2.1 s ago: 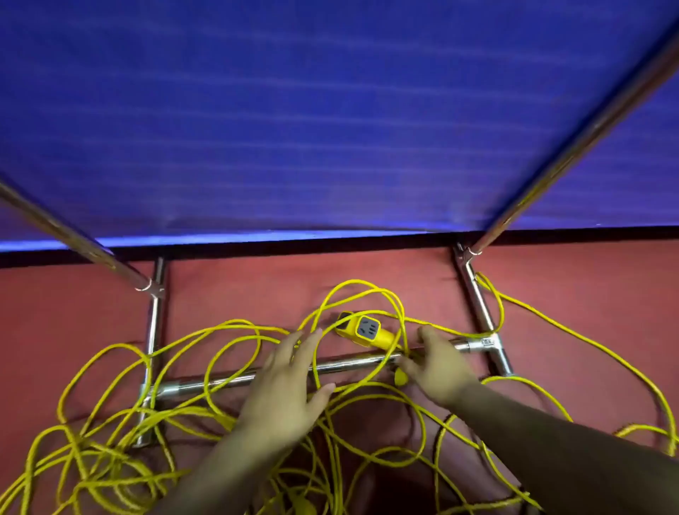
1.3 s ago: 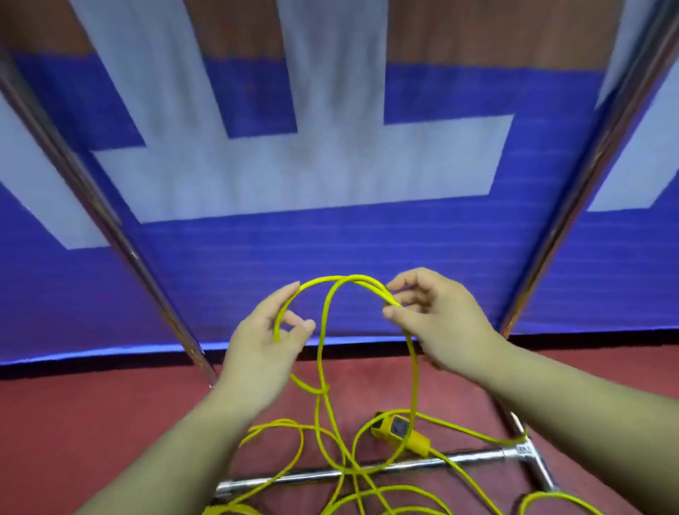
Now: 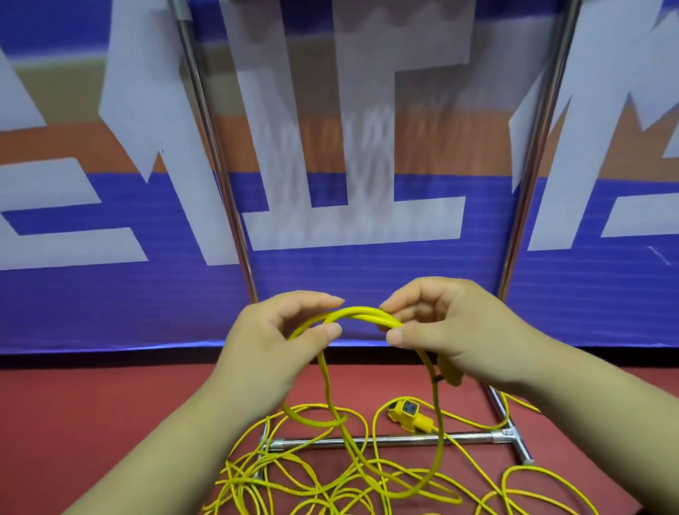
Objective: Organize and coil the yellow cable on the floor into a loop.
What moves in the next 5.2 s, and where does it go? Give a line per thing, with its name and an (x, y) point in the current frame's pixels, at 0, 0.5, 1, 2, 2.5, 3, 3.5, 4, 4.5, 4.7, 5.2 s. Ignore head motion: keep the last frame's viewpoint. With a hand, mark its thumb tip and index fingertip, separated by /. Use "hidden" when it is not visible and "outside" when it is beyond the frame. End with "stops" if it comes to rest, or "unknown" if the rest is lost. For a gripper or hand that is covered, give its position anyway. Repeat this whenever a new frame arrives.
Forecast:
yellow extension cable with plug: (359, 313) (330, 278) (347, 285) (345, 294) (346, 292) (344, 299) (349, 311) (326, 278) (347, 296) (353, 291) (354, 299)
left hand: (339, 330)/(340, 304) (292, 282)/(303, 268) (315, 301)/(325, 279) (303, 293)/(312, 280) (303, 303)/(310, 299) (302, 306)/(306, 299) (308, 313)/(315, 305) (292, 289)/(302, 280) (317, 327)/(320, 310) (310, 365)/(319, 358) (317, 324)/(326, 306)
right hand: (390, 340)/(385, 315) (390, 322)/(374, 318) (390, 313)/(382, 296) (404, 352)/(372, 307) (390, 324)/(387, 287) (394, 324)/(389, 302) (397, 325)/(401, 304) (390, 316)/(402, 291) (385, 298)/(379, 287) (409, 276)/(406, 269) (371, 334)/(374, 316)

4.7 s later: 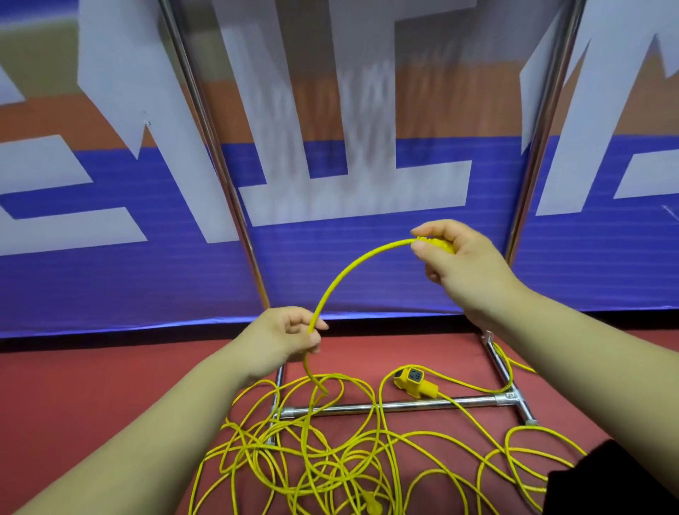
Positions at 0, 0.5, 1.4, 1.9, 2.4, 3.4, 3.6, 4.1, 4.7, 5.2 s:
yellow extension cable with plug: (355, 262) (357, 270) (340, 261) (341, 281) (341, 302) (362, 278) (362, 274) (361, 271) (360, 266) (356, 283)
left hand: (316, 338)/(324, 330) (320, 297)/(329, 279) (301, 272)/(317, 259) unknown
right hand: (414, 245)/(411, 238) (375, 305)/(379, 287) (386, 340)/(385, 341) unknown

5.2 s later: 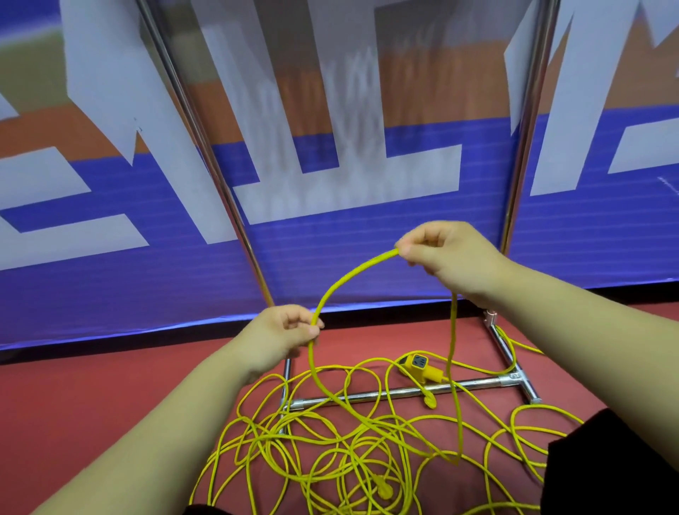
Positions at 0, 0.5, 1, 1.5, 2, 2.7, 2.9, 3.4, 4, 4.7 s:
yellow extension cable with plug: (350, 274) (354, 280) (360, 244) (357, 259) (361, 244) (355, 267) (350, 267) (346, 354) (349, 448) (339, 364)
left hand: (320, 331)/(325, 328) (331, 291)/(339, 286) (312, 308)/(320, 302) (322, 321)/(319, 311) (337, 329)/(339, 319) (335, 334)/(339, 316) (296, 300)/(298, 293) (315, 363)/(322, 357) (327, 435)/(336, 434) (319, 367)/(318, 342)
right hand: (402, 251)/(398, 253) (367, 281)/(372, 290) (408, 262)/(412, 265) (405, 232)/(410, 244) (396, 224)/(393, 239) (395, 241)/(392, 252) (407, 273)/(406, 282) (371, 351)/(373, 356) (378, 413)/(381, 403) (350, 359)/(350, 360)

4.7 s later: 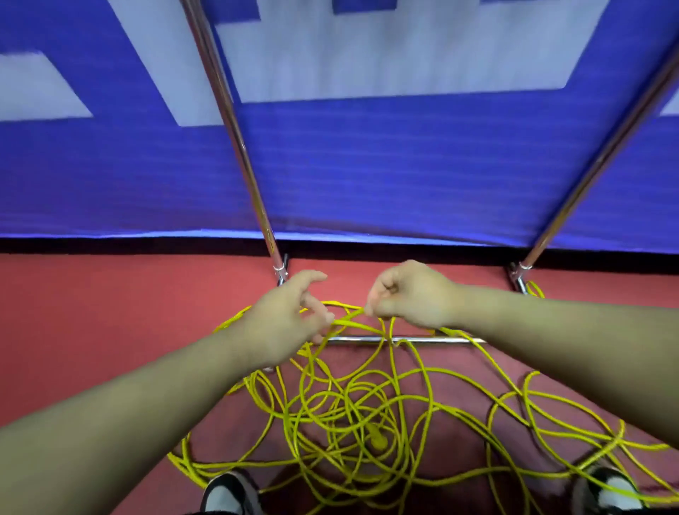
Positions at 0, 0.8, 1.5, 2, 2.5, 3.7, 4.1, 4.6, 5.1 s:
yellow extension cable with plug: (355, 315) (473, 151) (494, 123) (433, 46) outside (459, 64) (471, 169) (482, 180) (464, 204)
left hand: (330, 316)/(330, 284) (354, 247)/(362, 273) (430, 264)/(423, 264) (262, 129)/(300, 147) (286, 138)/(327, 168) (354, 85)/(407, 69) (435, 173)/(434, 177) (403, 186)/(444, 144) (375, 201)/(423, 151)
right hand: (372, 311)/(372, 312) (640, 134)/(642, 152) (632, 90)/(595, 106) (553, 189)/(532, 204) (551, 172)/(527, 199) (547, 180)/(536, 139) (538, 184)/(526, 139) (601, 115)/(591, 106) (556, 180)/(535, 181)

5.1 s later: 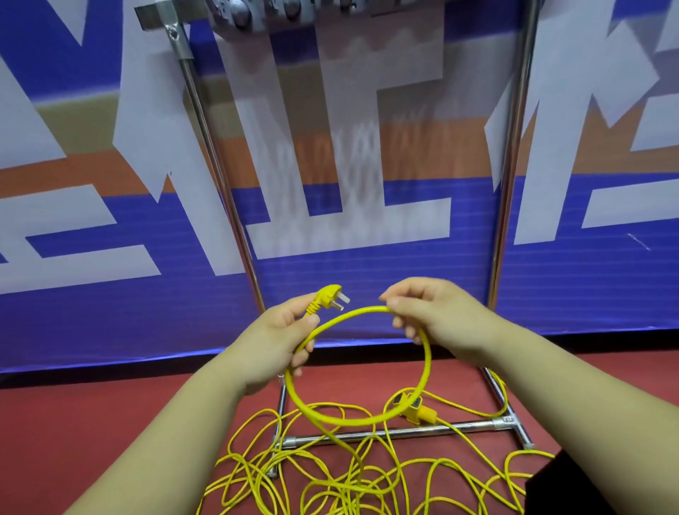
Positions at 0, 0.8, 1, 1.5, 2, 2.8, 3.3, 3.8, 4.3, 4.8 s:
yellow extension cable with plug: (355, 313) (353, 306) (358, 332) (358, 303) (348, 304) (269, 344) (248, 361) (331, 355) (343, 332) (278, 315)
left hand: (318, 315)/(337, 293) (322, 309)/(339, 281) (345, 325)/(348, 309) (334, 313)/(341, 280) (325, 308)/(346, 296) (237, 251)/(249, 249) (214, 279)/(227, 278) (332, 336)/(331, 325) (340, 344)/(337, 347) (275, 304)/(270, 280)
right hand: (388, 301)/(382, 301) (398, 304)/(395, 291) (367, 313)/(361, 302) (386, 279)/(380, 271) (372, 291)/(366, 279) (297, 398)/(315, 383) (342, 370)/(346, 358) (352, 328)/(359, 321) (358, 316)/(366, 309) (383, 310)/(380, 313)

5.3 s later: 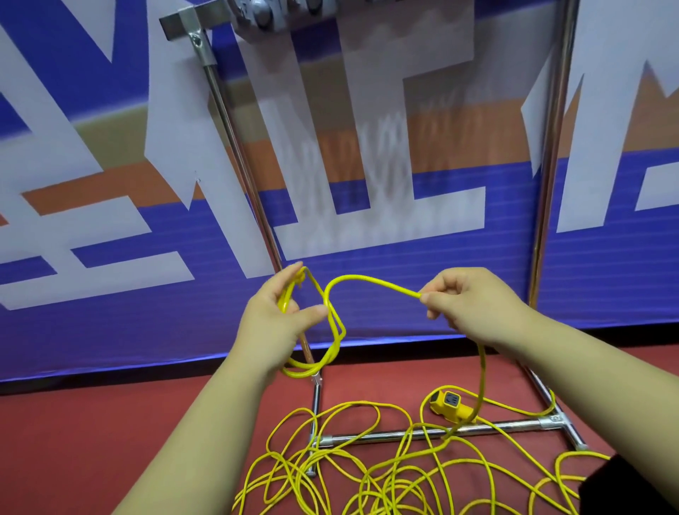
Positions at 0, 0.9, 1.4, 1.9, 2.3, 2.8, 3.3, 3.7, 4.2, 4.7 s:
yellow extension cable with plug: (329, 319) (361, 317) (366, 322) (391, 339) (400, 337) (352, 312) (310, 320) (284, 319) (374, 339) (367, 329)
left hand: (323, 306)/(301, 260) (325, 290)/(323, 315) (308, 283)/(310, 312) (383, 340)/(400, 354) (422, 356)/(420, 347) (349, 293)/(356, 303) (272, 271)/(282, 282) (227, 275)/(236, 284) (359, 319)/(355, 324) (365, 309)/(347, 312)
right hand: (424, 296)/(425, 305) (439, 304)/(434, 311) (449, 315)/(447, 321) (427, 289)/(426, 291) (420, 285)/(417, 284) (415, 295)/(433, 284) (361, 388)/(370, 376) (396, 374)/(395, 370) (409, 318)/(407, 324) (411, 307)/(411, 304)

